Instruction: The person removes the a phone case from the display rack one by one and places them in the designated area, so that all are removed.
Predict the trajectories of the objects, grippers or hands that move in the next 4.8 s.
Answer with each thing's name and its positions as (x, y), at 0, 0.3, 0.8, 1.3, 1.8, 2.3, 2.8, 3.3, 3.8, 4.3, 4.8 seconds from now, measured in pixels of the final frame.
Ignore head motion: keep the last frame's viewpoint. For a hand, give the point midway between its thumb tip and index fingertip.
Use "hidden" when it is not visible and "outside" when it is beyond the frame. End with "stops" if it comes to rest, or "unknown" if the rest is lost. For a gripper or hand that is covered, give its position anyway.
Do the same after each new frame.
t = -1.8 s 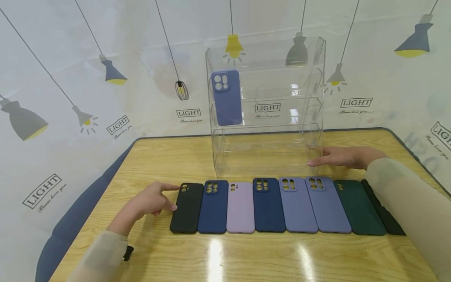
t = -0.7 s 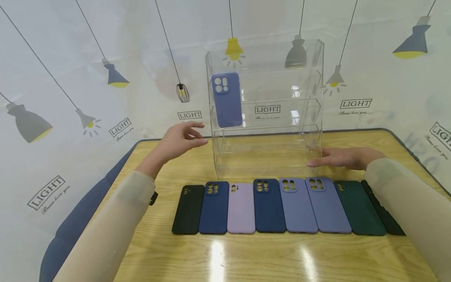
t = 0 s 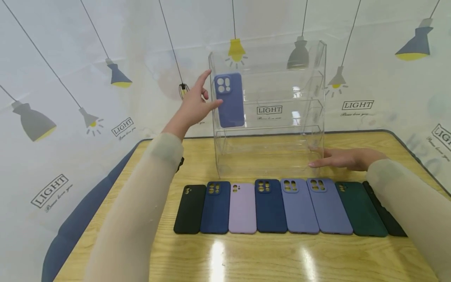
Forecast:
periwinkle purple phone case: (230, 100) (230, 101) (234, 101) (237, 100) (237, 101) (239, 88) (243, 84) (249, 109) (246, 138) (245, 158) (248, 167)
left hand: (219, 87) (224, 88) (227, 90) (228, 90) (227, 91) (227, 81) (228, 78) (235, 98) (235, 125) (234, 143) (237, 151)

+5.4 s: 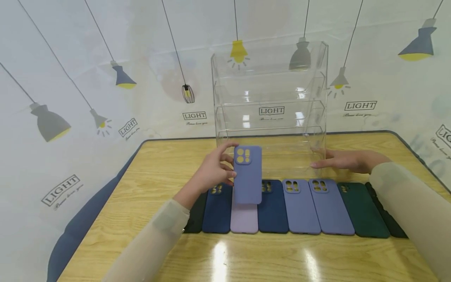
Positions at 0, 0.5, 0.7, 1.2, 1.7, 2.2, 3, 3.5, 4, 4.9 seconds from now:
periwinkle purple phone case: (247, 175) (238, 179) (233, 181) (217, 183) (197, 188) (170, 200) (168, 205) (168, 209) stops
left hand: (238, 158) (230, 162) (225, 163) (210, 166) (191, 170) (168, 182) (166, 189) (166, 192) (169, 189) (171, 187)

